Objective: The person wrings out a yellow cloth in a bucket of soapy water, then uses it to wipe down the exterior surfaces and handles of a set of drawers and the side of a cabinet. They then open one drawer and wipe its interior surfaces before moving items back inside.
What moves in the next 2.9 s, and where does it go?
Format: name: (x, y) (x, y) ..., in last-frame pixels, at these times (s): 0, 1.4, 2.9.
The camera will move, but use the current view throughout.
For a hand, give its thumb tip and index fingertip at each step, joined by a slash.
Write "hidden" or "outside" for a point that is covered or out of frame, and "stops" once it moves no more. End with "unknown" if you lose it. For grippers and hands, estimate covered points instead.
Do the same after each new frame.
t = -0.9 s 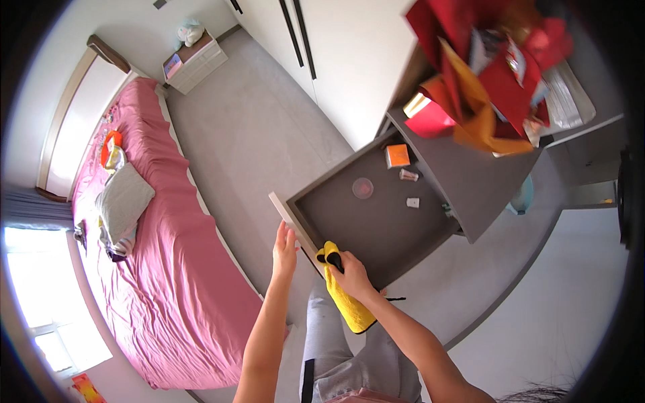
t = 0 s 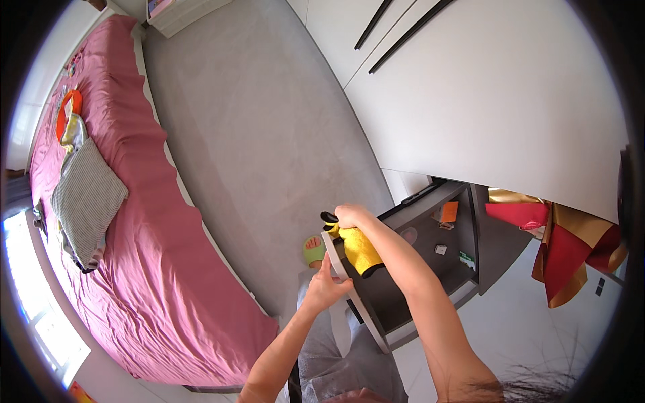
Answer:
yellow cloth with black trim: (356, 248) (377, 230) (342, 238)
left hand: (350, 281)/(327, 249) (352, 275)/(335, 246) (338, 277)/(328, 263)
right hand: (343, 223)/(342, 223) (379, 231)/(382, 232) (350, 229)/(345, 225)

